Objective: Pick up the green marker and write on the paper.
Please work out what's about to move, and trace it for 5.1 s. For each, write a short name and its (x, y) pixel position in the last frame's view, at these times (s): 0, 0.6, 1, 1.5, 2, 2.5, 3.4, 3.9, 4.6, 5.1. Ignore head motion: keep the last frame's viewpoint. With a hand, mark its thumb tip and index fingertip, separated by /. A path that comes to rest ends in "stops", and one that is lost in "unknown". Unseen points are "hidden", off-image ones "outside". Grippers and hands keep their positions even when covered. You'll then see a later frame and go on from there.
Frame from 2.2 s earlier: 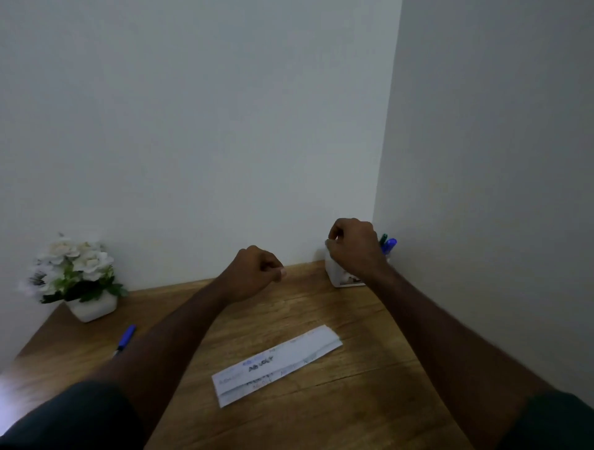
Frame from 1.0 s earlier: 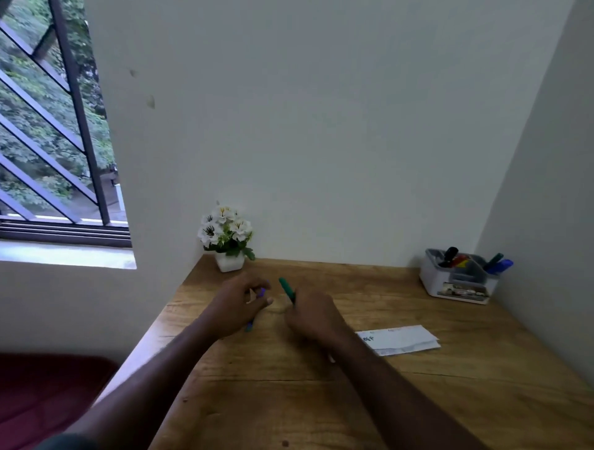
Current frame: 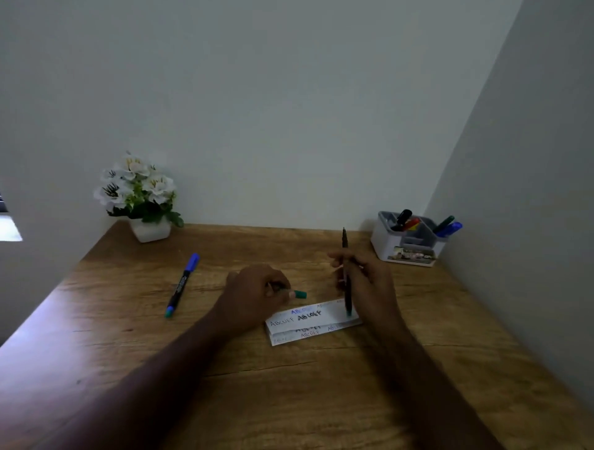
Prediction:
green marker: (347, 275) (365, 304) (367, 296) (364, 299) (365, 297) (366, 298) (365, 298) (367, 298) (367, 295) (372, 296)
left hand: (295, 289)/(291, 288) (307, 330)/(311, 301) (305, 333)/(311, 303) stops
right hand: (351, 264)/(332, 253) (333, 300)/(328, 303) (333, 300)/(343, 310) (330, 302)/(342, 311) (331, 300)/(340, 309) (333, 299)/(344, 310) (333, 299)/(343, 309) (334, 299)/(345, 309) (335, 297)/(346, 307) (339, 297)/(349, 306)

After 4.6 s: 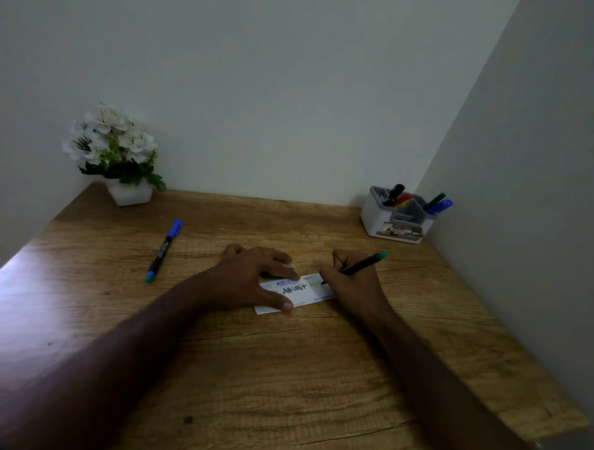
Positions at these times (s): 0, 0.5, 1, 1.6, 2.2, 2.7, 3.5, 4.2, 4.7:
green marker cap: hidden hidden (289, 270) hidden hidden (290, 270) (292, 257) (303, 267) (308, 268)
left hand: (293, 301)/(300, 274) (295, 303)/(300, 275) (292, 301)/(300, 273) (293, 301)/(301, 273) (292, 301)/(300, 273) (293, 272)/(291, 250) (281, 253)/(286, 256) (297, 262)/(300, 263) (298, 265)/(299, 273)
right hand: (323, 268)/(334, 278) (327, 269)/(337, 277) (326, 269)/(337, 278) (328, 267)/(341, 277) (329, 267)/(340, 276) (331, 260)/(333, 266) (343, 259)/(344, 263) (334, 261)/(336, 267) (319, 263)/(321, 269)

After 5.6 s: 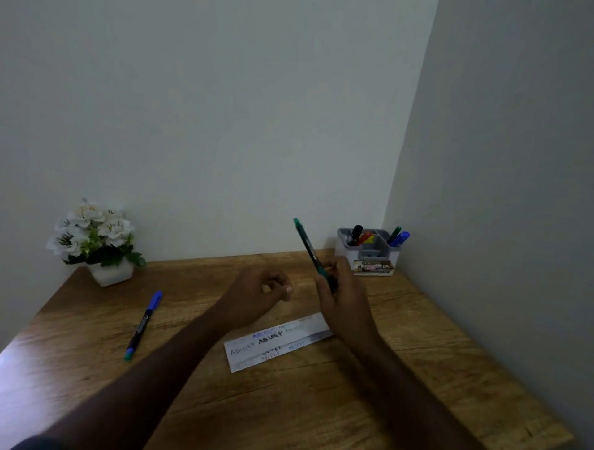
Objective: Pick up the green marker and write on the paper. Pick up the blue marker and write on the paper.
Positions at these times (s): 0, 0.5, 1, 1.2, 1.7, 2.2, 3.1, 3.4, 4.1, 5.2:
green marker: (313, 254) (358, 216) (351, 233) (350, 234) stops
green marker cap: (329, 279) (366, 200) (351, 230) stops
blue marker: (143, 325) (143, 325) (143, 325) (143, 325) (143, 325) (181, 300) (268, 312) (281, 293) (326, 301) (340, 308)
blue marker cap: (155, 301) (155, 301) (155, 301) (155, 301) (155, 301) (166, 291) (260, 311) (242, 293) (256, 324) (263, 322)
left hand: (290, 288)/(291, 293) (315, 248)/(315, 253) (310, 253)/(309, 259) (291, 252)/(290, 259) (124, 300)/(115, 317) (143, 301)/(141, 289) (254, 310)/(262, 307) (233, 294)/(241, 301) (254, 325)/(252, 318) (269, 357)/(280, 327)
right hand: (317, 275)/(319, 266) (357, 208)/(363, 208) (341, 236)/(350, 230) (325, 228)/(327, 229) (158, 305)/(148, 305) (178, 306)/(170, 296) (262, 314)/(263, 311) (277, 296)/(272, 291) (309, 278)/(298, 304) (309, 314)/(314, 324)

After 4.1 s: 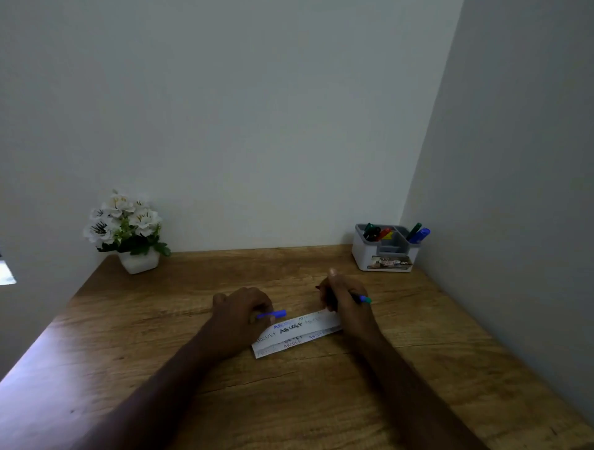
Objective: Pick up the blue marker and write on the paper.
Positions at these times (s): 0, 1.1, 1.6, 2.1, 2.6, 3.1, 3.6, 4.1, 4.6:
blue marker: (345, 294) (358, 301) (355, 303) (356, 303) (357, 300) stops
left hand: (275, 314)/(274, 308) (292, 345)/(300, 318) stops
right hand: (330, 271)/(318, 295) (329, 306)/(334, 316) (325, 307)/(331, 317) (327, 307)/(333, 317) (328, 303)/(335, 314) (328, 305)/(336, 314) (331, 304)/(338, 313) stops

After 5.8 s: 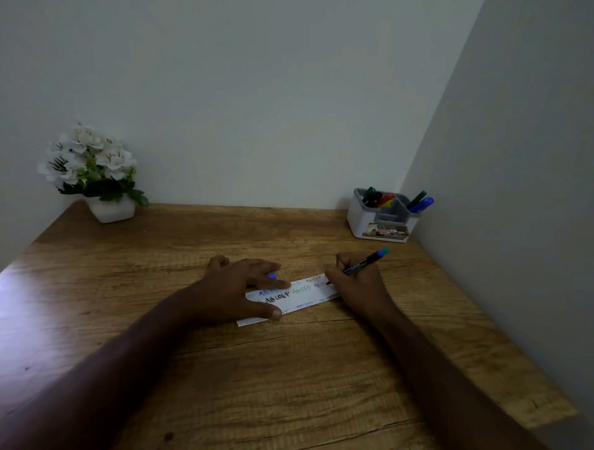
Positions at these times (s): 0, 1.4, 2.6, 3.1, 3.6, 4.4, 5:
blue marker: (358, 266) (359, 265) (346, 274) (340, 270) (329, 275) (360, 236) (411, 149)
blue marker cap: (271, 276) (271, 277) (266, 279) (278, 264) (292, 275) (328, 246) (432, 138)
left hand: (281, 311)/(292, 283) (281, 313)/(291, 283) (271, 281)/(266, 264) (268, 259)/(277, 265) (284, 270)/(290, 277) (304, 254)/(303, 275) (356, 217)/(350, 219)
right hand: (329, 269)/(337, 279) (329, 268)/(337, 277) (322, 267)/(317, 272) (319, 268)/(320, 268) (307, 274)/(313, 274) (335, 248)/(324, 239) (422, 135)/(423, 139)

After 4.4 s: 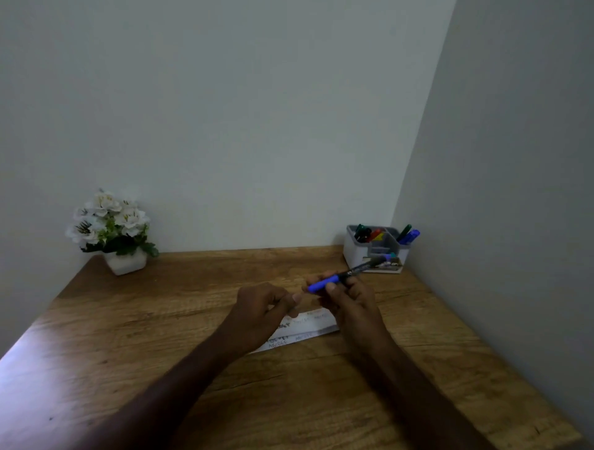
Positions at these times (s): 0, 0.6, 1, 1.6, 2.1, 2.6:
blue marker: (349, 273) (389, 191) (374, 220) (373, 226) stops
blue marker cap: (321, 284) (406, 180) (376, 213) (376, 220) stops
folded white paper strip: (295, 328) (295, 328) (295, 328) (295, 328) (295, 328) (298, 317)
white and grey pen holder: (376, 251) (376, 251) (376, 251) (380, 249) (384, 242) (393, 253)
left hand: (299, 293)/(301, 312) (348, 254)/(343, 255) (350, 259)/(347, 258) (364, 272)/(356, 255) (367, 270)/(358, 251) (304, 316)/(295, 298)
right hand: (328, 285)/(318, 277) (397, 178)/(399, 181) (363, 217)/(370, 222) (405, 270)/(399, 265) (404, 266)/(396, 256) (345, 309)/(336, 303)

